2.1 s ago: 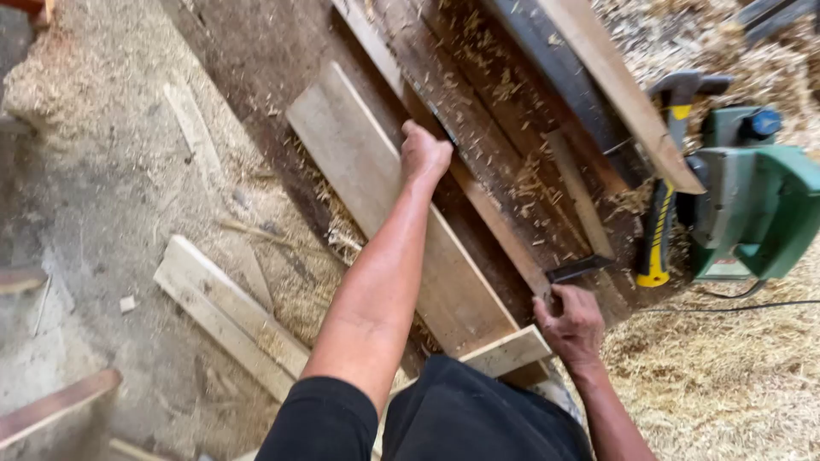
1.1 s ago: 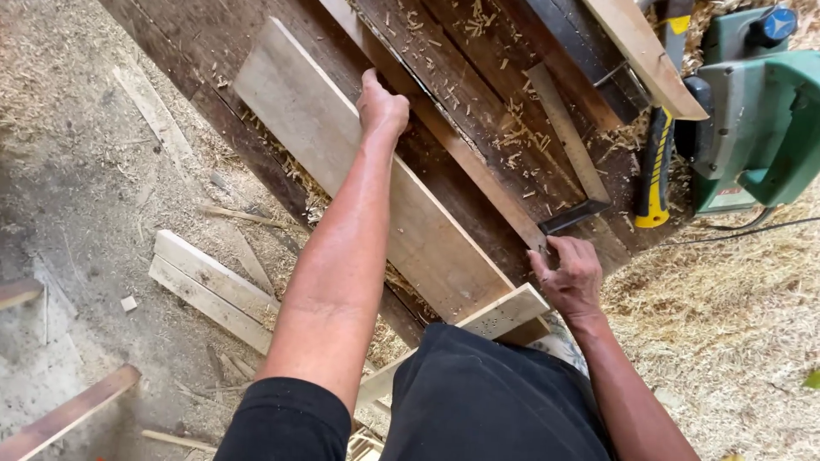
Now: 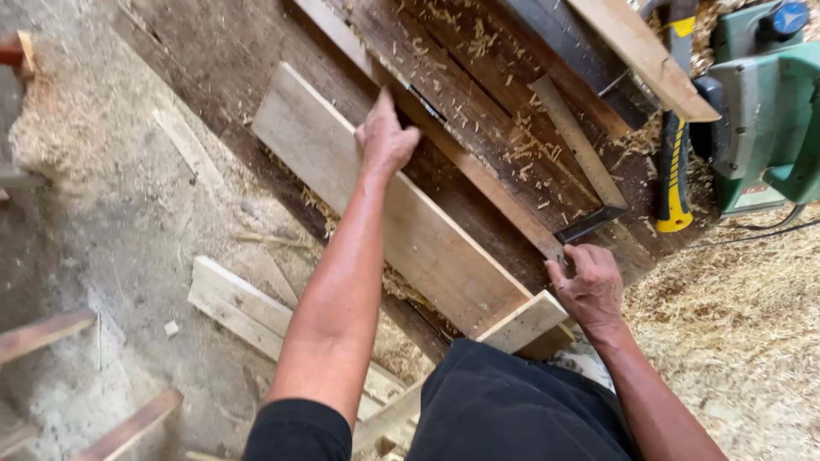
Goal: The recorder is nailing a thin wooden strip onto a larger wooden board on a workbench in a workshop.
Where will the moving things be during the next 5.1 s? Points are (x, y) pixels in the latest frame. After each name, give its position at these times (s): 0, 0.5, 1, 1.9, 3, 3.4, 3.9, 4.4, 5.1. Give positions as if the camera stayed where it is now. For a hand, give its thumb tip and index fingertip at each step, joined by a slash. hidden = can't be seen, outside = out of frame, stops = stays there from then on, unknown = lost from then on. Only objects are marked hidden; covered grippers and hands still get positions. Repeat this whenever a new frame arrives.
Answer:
short reddish-brown wooden strip: (429, 125) (416, 116) (415, 134) (417, 116) (424, 117) (412, 117) (409, 116) (416, 129) (416, 129)
claw hammer with yellow and black handle: (676, 123) (676, 123) (676, 123) (676, 123) (676, 123) (676, 123) (676, 123) (643, 125) (769, 88)
left hand: (420, 140)/(380, 85) (398, 107)/(363, 91) (390, 108)/(362, 105) (393, 109)/(360, 86) (393, 111)/(361, 70) (413, 133)/(366, 77) (425, 146)/(370, 80) (419, 151)/(360, 96) (423, 158)/(364, 102)
right hand: (549, 268)/(566, 253) (545, 266)/(563, 252) (542, 272)/(558, 251) (548, 263)/(565, 246) (544, 258)/(560, 244) (537, 258)/(554, 240) (544, 266)/(563, 243) (622, 204)/(650, 168) (645, 200)/(657, 202)

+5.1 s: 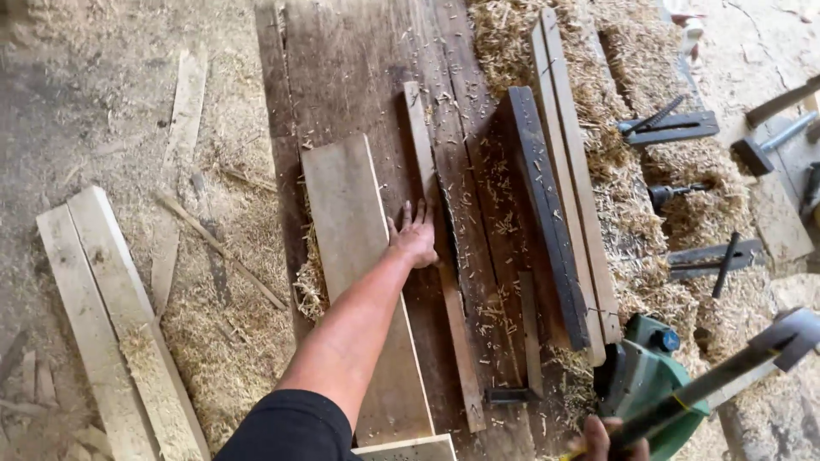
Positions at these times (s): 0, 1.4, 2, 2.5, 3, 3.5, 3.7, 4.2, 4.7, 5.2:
claw hammer with yellow and black handle: (698, 391) (506, 170) (556, 458) (541, 439) (555, 438) (551, 434) (555, 455) stops
metal try square with black handle: (530, 352) (530, 352) (530, 352) (530, 352) (530, 352) (530, 352) (530, 352) (550, 352) (608, 388) (550, 351)
long pale wooden strip: (404, 451) (404, 451) (404, 451) (399, 449) outside outside outside (269, 440) stops
wide wooden board: (365, 288) (365, 288) (365, 288) (365, 288) (365, 288) (365, 288) (365, 288) (392, 265) (395, 253) (401, 255)
left hand: (444, 268)/(428, 199) (439, 261)/(428, 194) (459, 256)/(453, 212) (463, 374)/(468, 349) (451, 415)/(454, 380) outside/(323, 408) outside/(281, 424) (276, 447)/(297, 407) (284, 442)/(304, 397) (287, 442)/(306, 397)
right hand: (590, 411)/(594, 417) (503, 220)/(497, 239) outside outside (527, 457)/(521, 459) (529, 438)/(539, 430) (532, 398)/(527, 374) (517, 385)/(511, 362) (529, 428)/(525, 401) (498, 392)/(486, 379)

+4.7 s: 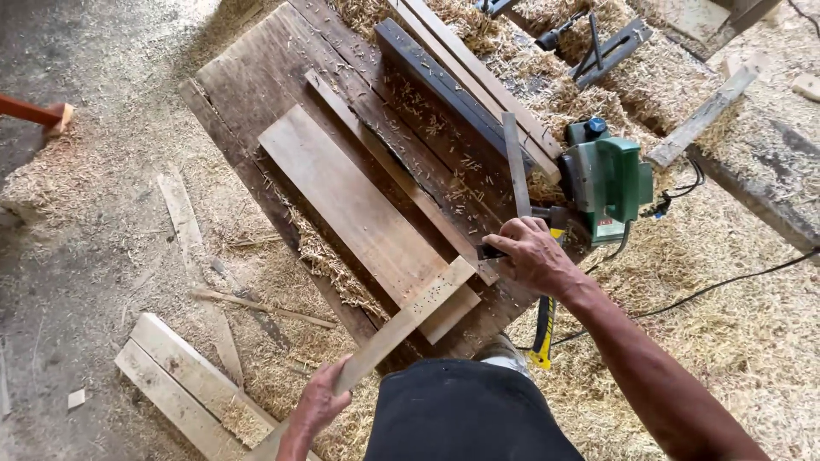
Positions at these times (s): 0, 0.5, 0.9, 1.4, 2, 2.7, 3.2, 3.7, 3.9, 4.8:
metal try square with black handle: (519, 186) (482, 195) (512, 184) (441, 245) (435, 236) (437, 226) (443, 221) (442, 216) (441, 214) (437, 205)
long pale wooden strip: (327, 391) (324, 387) (321, 394) (287, 425) (277, 440) (325, 390) (334, 375) (332, 367) (333, 361) (331, 352)
wide wooden board: (368, 222) (369, 219) (365, 212) (371, 210) (370, 218) (372, 207) (382, 201) (382, 197) (382, 193) (380, 182)
left hand: (347, 395)/(347, 356) (346, 389)/(346, 350) (352, 385)/(352, 347) (357, 388)/(359, 348) (360, 398)/(360, 357) (353, 389)/(357, 348) (347, 384)/(350, 346) (345, 374)/(349, 340) (346, 371)/(350, 336) (346, 359)/(350, 325)
right hand: (501, 261)/(484, 241) (475, 257)/(460, 251) (495, 257)/(483, 235) (447, 307)/(431, 301) (438, 288)/(427, 276) (433, 319)/(426, 267) (429, 322)/(433, 271) (429, 314)/(430, 261) (429, 311)/(428, 259) (423, 301)/(425, 249)

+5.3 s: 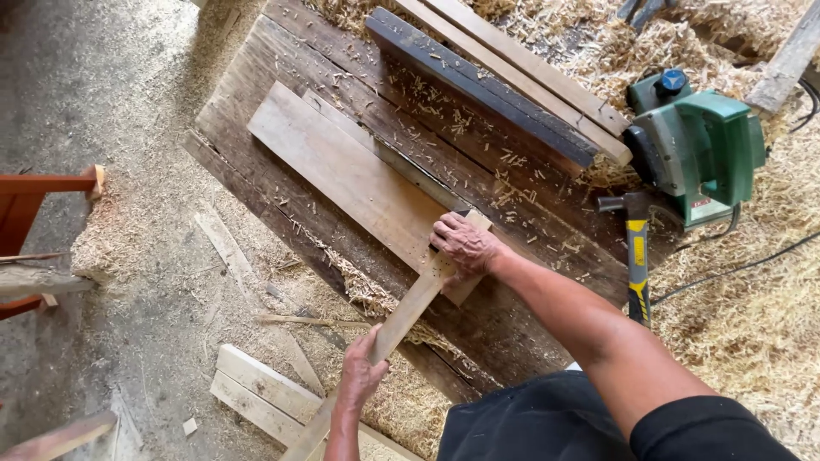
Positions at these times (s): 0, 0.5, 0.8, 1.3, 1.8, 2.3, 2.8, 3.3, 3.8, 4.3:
metal try square with black handle: (433, 187) (456, 201) (465, 210) (440, 209) (466, 213) (459, 207) (461, 208) (460, 204) (460, 201) (456, 198)
long pale wooden strip: (368, 361) (386, 378) (392, 386) (396, 378) (400, 369) (400, 369) (400, 369) (400, 369) (400, 369) (373, 408)
wide wooden board: (365, 192) (382, 204) (404, 199) stops
left hand: (386, 362)/(381, 326) (402, 377)/(399, 342) (408, 389)/(404, 351) (486, 253)/(478, 239) (523, 248)/(497, 244) (567, 270)/(526, 263) (563, 269)/(526, 263) (562, 272)/(519, 266) (517, 265)/(506, 244) (423, 379)/(402, 347)
right hand: (444, 289)/(436, 235) (467, 305)/(460, 251) (476, 312)/(466, 259) (467, 295)/(462, 265) (473, 275)/(461, 254) (500, 231)/(469, 230) (494, 233)/(467, 230) (484, 240)/(464, 230) (474, 267)/(471, 228) (488, 297)/(467, 247)

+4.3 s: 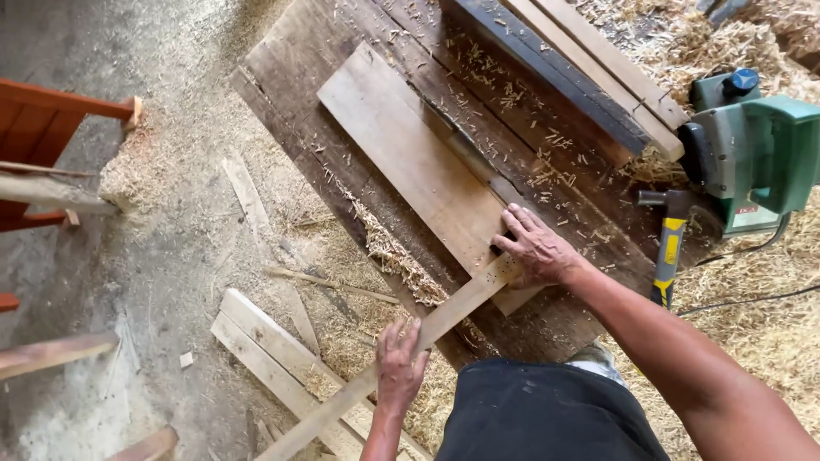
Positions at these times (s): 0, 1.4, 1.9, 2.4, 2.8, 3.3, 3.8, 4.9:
metal try square with black handle: (493, 182) (488, 166) (485, 160) (483, 159) (488, 164) (497, 171) (503, 179) (501, 180)
long pale wooden strip: (378, 374) (389, 339) (384, 330) (382, 326) (385, 327) (396, 338) (399, 345) (461, 293)
left hand: (430, 357)/(414, 322) (411, 331)/(403, 301) (406, 324)/(399, 296) (405, 323)/(398, 294) (409, 325)/(401, 297) (414, 333)/(408, 303) (419, 340)/(414, 309) (473, 216)/(483, 191)
right hand: (509, 285)/(495, 233) (499, 254)/(482, 218) (490, 254)/(477, 210) (490, 251)/(475, 210) (492, 255)/(479, 212) (499, 264)/(489, 221) (505, 271)/(495, 228) (502, 276)/(492, 229)

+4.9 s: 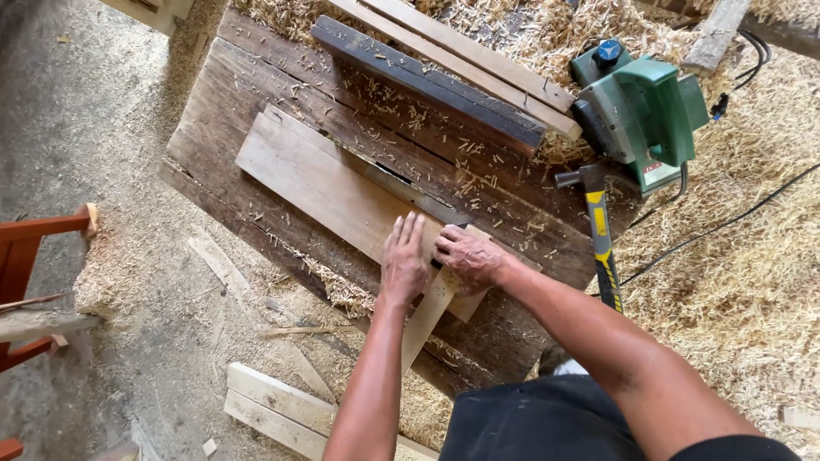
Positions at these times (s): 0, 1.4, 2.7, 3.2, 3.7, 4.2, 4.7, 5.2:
claw hammer with yellow and black handle: (602, 243) (598, 283) (553, 305) (580, 233) (561, 218) stops
metal try square with black handle: (429, 205) (432, 210) (431, 213) (409, 208) (409, 217) (406, 234) (511, 198) (537, 203)
long pale wooden strip: (416, 336) (416, 336) (416, 336) (416, 336) (353, 429) (373, 431) outside (403, 448)
wide wooden board: (359, 211) (359, 211) (359, 211) (359, 211) (359, 211) (373, 237) (380, 237) (383, 235)
left hand: (414, 245)/(417, 218) (419, 245)/(437, 209) (425, 249)/(435, 211) (421, 253)/(427, 220) (416, 294)/(392, 278) (401, 408)/(379, 383) (421, 409)/(402, 389) (435, 402)/(419, 391)
right hand: (456, 296)/(434, 253) (598, 301)/(611, 301) (563, 328)/(574, 324) (568, 227)/(571, 220) (431, 281)/(410, 264) (431, 301)/(419, 295) (518, 257)/(494, 237) (523, 309)/(507, 281)

